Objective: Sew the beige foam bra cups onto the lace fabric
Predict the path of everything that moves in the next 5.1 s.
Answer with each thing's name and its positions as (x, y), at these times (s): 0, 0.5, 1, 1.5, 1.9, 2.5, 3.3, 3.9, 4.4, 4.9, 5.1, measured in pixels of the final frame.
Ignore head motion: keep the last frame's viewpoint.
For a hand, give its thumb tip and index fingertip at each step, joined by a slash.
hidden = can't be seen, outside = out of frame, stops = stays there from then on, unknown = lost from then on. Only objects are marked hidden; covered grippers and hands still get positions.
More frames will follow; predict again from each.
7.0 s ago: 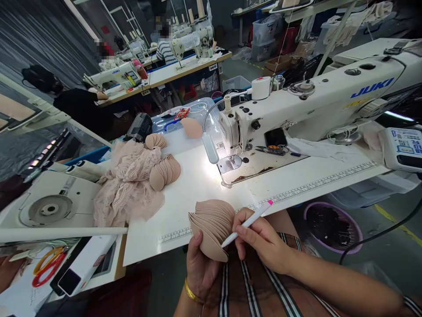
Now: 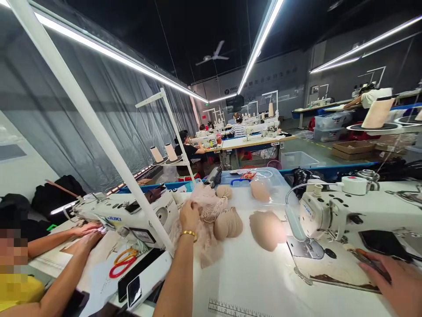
black thread snips: hidden hidden hidden (318, 292) (333, 276) outside stops
pale pink lace piece: (200, 204) (210, 225) outside outside (311, 310) (332, 285) (306, 281) (312, 296) (309, 289) outside (317, 295)
single beige foam bra cup: hidden hidden hidden hidden hidden hidden hidden hidden (263, 221) (322, 288) outside
left hand: (197, 198)/(193, 197) (207, 208)/(211, 207) outside (317, 293)/(304, 262) (303, 269)/(290, 243) (326, 292)/(327, 299) (290, 247)/(284, 261) (274, 240)/(269, 231) (262, 220)/(260, 218) (323, 281)/(307, 260) (302, 241)/(291, 229)

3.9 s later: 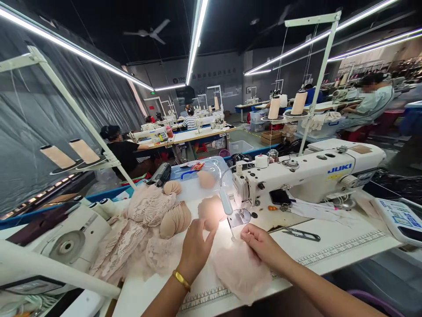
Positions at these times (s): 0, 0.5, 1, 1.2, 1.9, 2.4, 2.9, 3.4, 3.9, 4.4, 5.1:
pale pink lace piece: (241, 269) (239, 263) (257, 285) (241, 269) (272, 287) (225, 235) (225, 224) (226, 224) (225, 225) (238, 227) (240, 226)
single beige foam bra cup: hidden (204, 216) (245, 260) (249, 290) (253, 288) (226, 236) hidden hidden hidden hidden hidden
left hand: (214, 230)/(211, 223) (203, 214)/(202, 212) (244, 255)/(236, 240) (228, 226)/(223, 217) (260, 270)/(256, 248) (227, 254)/(226, 256) (237, 228)/(235, 237) (239, 225)/(240, 230) (241, 225)/(241, 228) (240, 219)/(239, 220) (240, 215)/(242, 217)
right hand: (240, 232)/(245, 242) (240, 229)/(245, 236) (249, 253)/(248, 252) (252, 271)/(248, 273) (254, 254)/(251, 258) (242, 239)/(240, 248) (250, 225)/(248, 231) (254, 224)/(248, 227) (253, 223)/(251, 228) (251, 220)/(249, 224) (253, 219)/(252, 225)

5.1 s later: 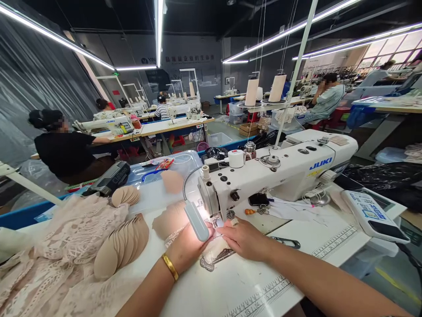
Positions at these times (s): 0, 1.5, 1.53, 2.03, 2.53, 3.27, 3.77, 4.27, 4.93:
pale pink lace piece: (212, 247) (209, 251) (210, 251) (203, 252) (190, 253) (209, 300) (215, 310) (219, 294) (222, 288)
single beige foam bra cup: hidden hidden hidden hidden hidden outside outside (220, 300) (223, 292)
left hand: (212, 233)/(215, 234) (204, 241)/(207, 252) (204, 244)/(207, 254) (201, 253)/(208, 253) (203, 258)/(208, 261) outside/(197, 294) (202, 290)/(206, 277) (204, 283)/(210, 265) (212, 273)/(215, 261)
right hand: (228, 234)/(227, 242) (225, 242)/(227, 251) (225, 243)/(227, 253) (223, 250)/(221, 257) (213, 257)/(212, 258) outside/(212, 308) (229, 306)/(221, 276) (233, 285)/(232, 248) (234, 287)/(236, 240)

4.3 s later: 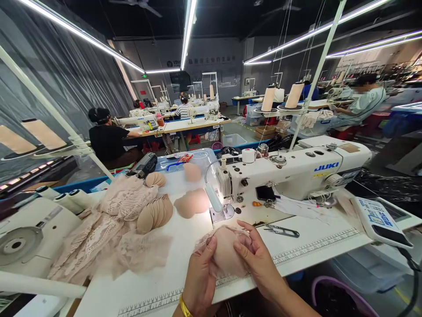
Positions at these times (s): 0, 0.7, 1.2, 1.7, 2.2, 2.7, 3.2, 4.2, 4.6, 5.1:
pale pink lace piece: (226, 247) (228, 245) (231, 244) (238, 247) (242, 244) (244, 246) (239, 241) (230, 234) (228, 228) (227, 226)
single beige foam bra cup: (226, 251) (229, 247) (230, 245) (233, 233) (233, 227) (234, 227) (232, 224) (228, 220) (227, 217) (227, 216)
left hand: (216, 236)/(221, 230) (222, 231)/(225, 228) (224, 249)/(222, 243) (219, 244)/(229, 249) (227, 244)/(234, 244) (231, 249)/(235, 241) (226, 234)/(233, 234) (223, 219)/(227, 222) (222, 213)/(223, 221) (222, 214)/(225, 220)
right hand: (237, 241)/(238, 223) (237, 243)/(242, 219) (233, 240)/(227, 230) (239, 219)/(234, 226) (239, 213)/(230, 216) unknown

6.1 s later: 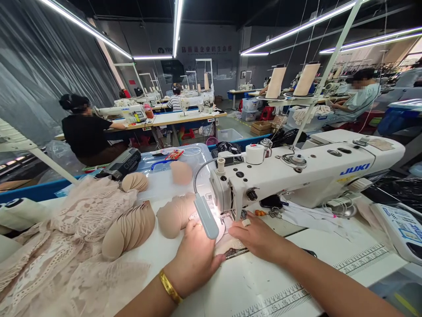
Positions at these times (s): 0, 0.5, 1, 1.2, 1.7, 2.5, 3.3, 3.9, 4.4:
pale pink lace piece: (223, 241) (224, 240) (203, 221) (203, 222) (197, 215) (195, 217) (195, 219) (221, 240) (220, 238)
single beige foam bra cup: (224, 241) (224, 240) (217, 249) (217, 246) (219, 238) (216, 238) (215, 238) (224, 242) (222, 238)
left hand: (221, 254)/(223, 232) (216, 234)/(221, 240) (213, 247)/(224, 246) (215, 242)/(227, 245) (214, 236)/(222, 237) (215, 235)/(220, 239) (214, 237)/(223, 235) (213, 244)/(223, 242) (220, 254)/(222, 258)
right hand: (242, 231)/(236, 238) (233, 250)/(232, 237) (244, 235)/(242, 242) (236, 234)/(234, 241) (235, 229)/(246, 242) (242, 222)/(239, 225) (242, 223)/(243, 229) (239, 233)/(234, 237) (246, 246)/(241, 254)

